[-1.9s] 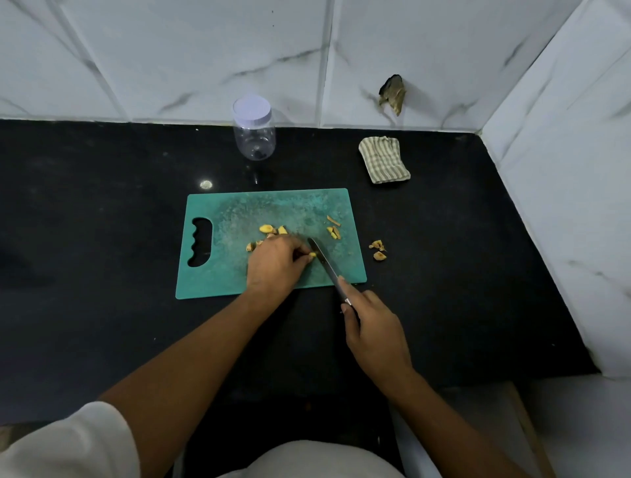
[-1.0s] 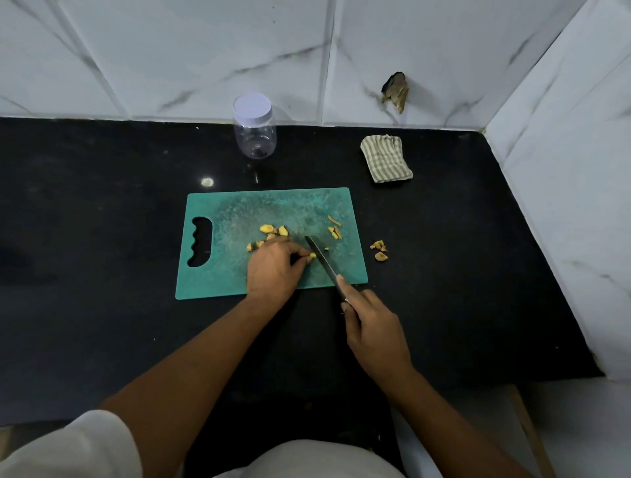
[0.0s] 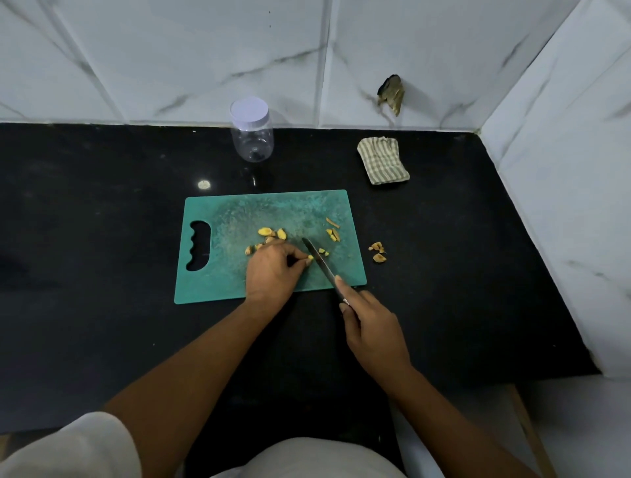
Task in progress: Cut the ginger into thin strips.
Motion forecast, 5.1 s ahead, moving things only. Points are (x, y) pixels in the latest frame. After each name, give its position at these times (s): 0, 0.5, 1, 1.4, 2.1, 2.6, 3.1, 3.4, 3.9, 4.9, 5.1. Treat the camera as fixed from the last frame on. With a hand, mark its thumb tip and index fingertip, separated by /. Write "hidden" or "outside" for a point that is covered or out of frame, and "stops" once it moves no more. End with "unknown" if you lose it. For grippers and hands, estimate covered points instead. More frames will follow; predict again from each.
steel kitchen knife: (330, 276) (325, 277) (331, 276) (337, 278) (339, 221) (347, 252) (348, 266) (345, 273) (343, 278) (322, 278) (321, 279)
peeled ginger chunk: (281, 234) (281, 234) (281, 234) (281, 234) (281, 234) (285, 235) (304, 252) hidden hidden (301, 258) (301, 259)
left hand: (306, 259)/(304, 257) (304, 261)/(304, 259) (306, 263)/(305, 256) (286, 262)/(288, 257) (286, 262)/(292, 260) (290, 232)/(279, 225) (304, 255)/(306, 248) (301, 262)/(300, 260) (301, 259)/(294, 255) (293, 267)/(294, 256) (291, 270)/(295, 255)
right hand: (347, 307)/(340, 275) (341, 308)/(333, 275) (347, 307)/(341, 275) (366, 303)/(350, 276) (365, 238)/(350, 219) (359, 273)/(353, 249) (358, 288)/(356, 265) (357, 295)/(353, 272) (354, 298)/(349, 277) (335, 308)/(329, 273) (335, 309)/(329, 273)

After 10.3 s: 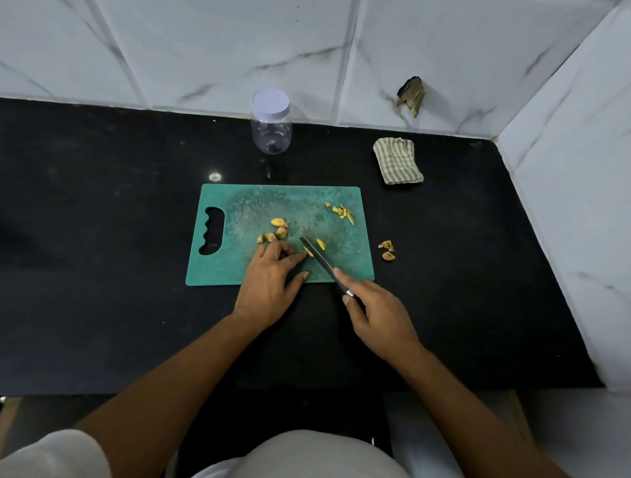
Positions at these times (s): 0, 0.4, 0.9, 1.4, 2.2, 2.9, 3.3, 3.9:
steel kitchen knife: (330, 270) (330, 270) (331, 269) (329, 270) (329, 271) (331, 275) (339, 257) (346, 243)
peeled ginger chunk: (308, 252) (309, 252) (309, 252) (307, 253) (306, 254) (304, 246) (318, 240) hidden
left hand: (306, 270)/(300, 250) (305, 271)/(300, 250) (306, 271)/(302, 251) (307, 272)/(299, 251) (308, 274)/(299, 251) (295, 265)/(288, 231) (290, 267)/(290, 236) (284, 239)/(284, 224)
right hand: (348, 297)/(338, 264) (347, 297)/(337, 265) (347, 297)/(337, 264) (345, 298)/(337, 265) (346, 299)/(337, 266) (353, 303)/(341, 272) (364, 283)/(348, 255) (366, 267)/(355, 240)

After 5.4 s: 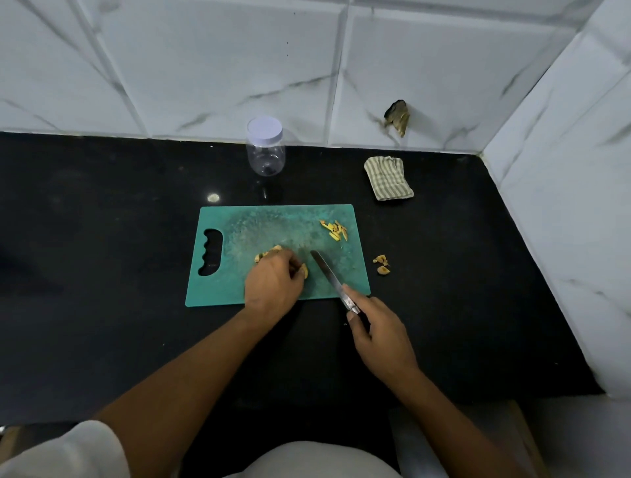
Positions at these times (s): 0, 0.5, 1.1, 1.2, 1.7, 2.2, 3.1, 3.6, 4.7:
steel kitchen knife: (338, 287) (332, 290) (332, 291) (332, 291) (331, 291) (327, 289) (331, 283) (327, 289) (327, 277)
right hand: (353, 312)/(346, 283) (345, 317)/(337, 287) (346, 318)/(339, 288) (347, 320)/(339, 288) (345, 319)/(337, 288) (343, 322)/(335, 287) (346, 311)/(337, 279) (340, 318)/(332, 284) (340, 303)/(334, 273)

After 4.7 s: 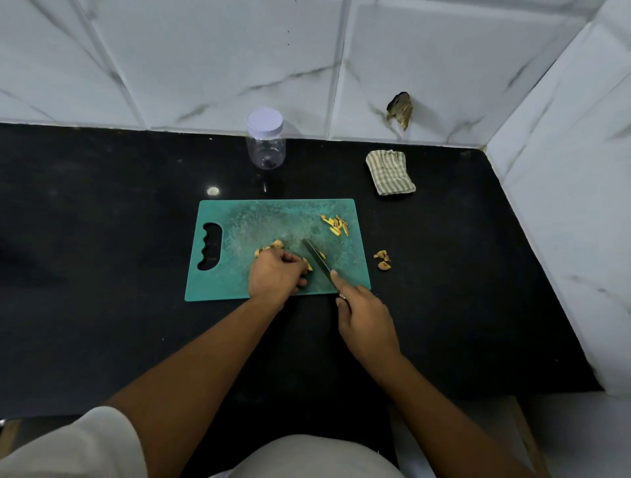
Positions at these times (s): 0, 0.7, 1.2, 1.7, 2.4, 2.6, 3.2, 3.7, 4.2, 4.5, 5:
steel kitchen knife: (327, 272) (325, 284) (324, 283) (323, 281) (335, 272) (330, 275) (327, 281) (323, 275) (319, 278) (319, 282) (322, 285)
right hand: (340, 299)/(335, 268) (339, 313)/(332, 279) (339, 313)/(332, 280) (338, 313)/(330, 277) (346, 297)/(341, 265) (343, 302)/(335, 267) (340, 297)/(329, 267) (337, 293)/(323, 260) (337, 315)/(325, 268) (334, 322)/(325, 272) (334, 322)/(328, 276)

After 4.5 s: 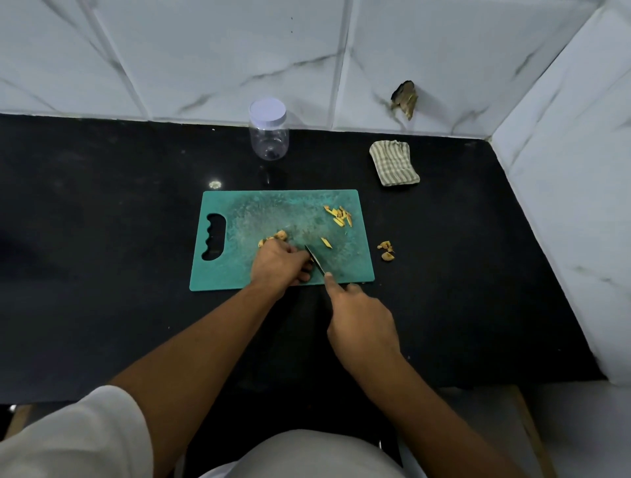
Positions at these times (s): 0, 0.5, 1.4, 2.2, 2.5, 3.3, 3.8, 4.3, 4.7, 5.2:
steel kitchen knife: (323, 272) (326, 274) (329, 276) (338, 266) (331, 272) (328, 275) (346, 257) (350, 257) (355, 257) (373, 266)
oval peeled ginger chunk: hidden hidden hidden (310, 253) (311, 254) (309, 256) (312, 252) (312, 253) (315, 255) (344, 242)
left hand: (306, 254)/(306, 264) (305, 254)/(305, 264) (306, 252)/(306, 260) (307, 253)/(307, 260) (302, 255)/(305, 260) (305, 256)/(307, 261) (312, 259)/(309, 259) (313, 260)/(311, 259) (315, 258)/(312, 255) (339, 244)/(344, 231)
right hand: (338, 311)/(329, 262) (337, 311)/(332, 266) (347, 317)/(339, 273) (351, 291)/(344, 258) (345, 300)/(338, 266) (341, 302)/(336, 269) (356, 288)/(355, 255) (362, 284)/(360, 251) (368, 288)/(365, 252) (378, 290)/(380, 261)

